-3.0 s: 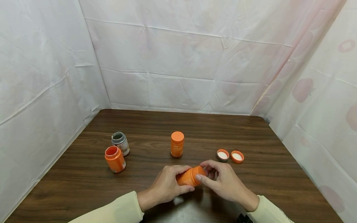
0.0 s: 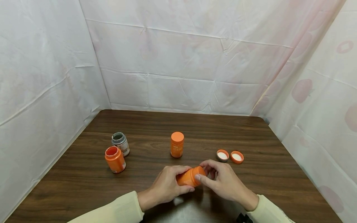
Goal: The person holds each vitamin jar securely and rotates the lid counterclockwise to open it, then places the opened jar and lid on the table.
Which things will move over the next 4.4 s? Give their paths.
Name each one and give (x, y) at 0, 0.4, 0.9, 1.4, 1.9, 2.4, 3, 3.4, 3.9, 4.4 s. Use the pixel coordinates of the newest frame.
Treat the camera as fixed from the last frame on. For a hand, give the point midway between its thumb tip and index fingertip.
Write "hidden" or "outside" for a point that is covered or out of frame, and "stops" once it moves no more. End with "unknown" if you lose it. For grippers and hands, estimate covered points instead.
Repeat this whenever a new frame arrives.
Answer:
orange lid with white liner: (199, 173) (199, 174) (199, 175) (200, 176) (200, 176) (199, 174) (200, 174) (201, 175) (203, 174) (206, 173)
right hand: (197, 174) (197, 175) (197, 177) (198, 179) (197, 178) (197, 175) (196, 176) (197, 178) (200, 178) (204, 177)

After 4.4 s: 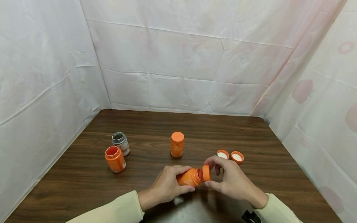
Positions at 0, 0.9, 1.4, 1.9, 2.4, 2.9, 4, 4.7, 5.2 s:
orange vitamin jar: (190, 178) (190, 177) (190, 177) (190, 177) (190, 177) (188, 174) (182, 169) (180, 166) (178, 166)
orange lid with white liner: (206, 173) (210, 172) (212, 170) (215, 170) (216, 170) (223, 168) (234, 166) (238, 167) (240, 168)
right hand: (205, 177) (209, 176) (211, 174) (214, 174) (217, 175) (223, 172) (235, 169) (239, 169) (241, 170)

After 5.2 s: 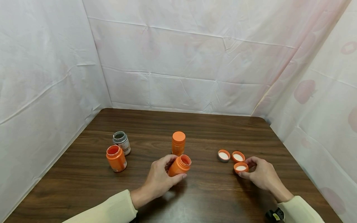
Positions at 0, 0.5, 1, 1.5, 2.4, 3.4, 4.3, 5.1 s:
orange vitamin jar: (179, 166) (178, 165) (174, 162) (165, 154) (155, 144) (145, 140) stops
left hand: (183, 169) (182, 169) (177, 165) (166, 156) (154, 145) (144, 141) (145, 134) (162, 138)
right hand: (242, 170) (244, 173) (244, 172) (241, 169) (225, 168) (216, 178) (216, 178) (213, 178)

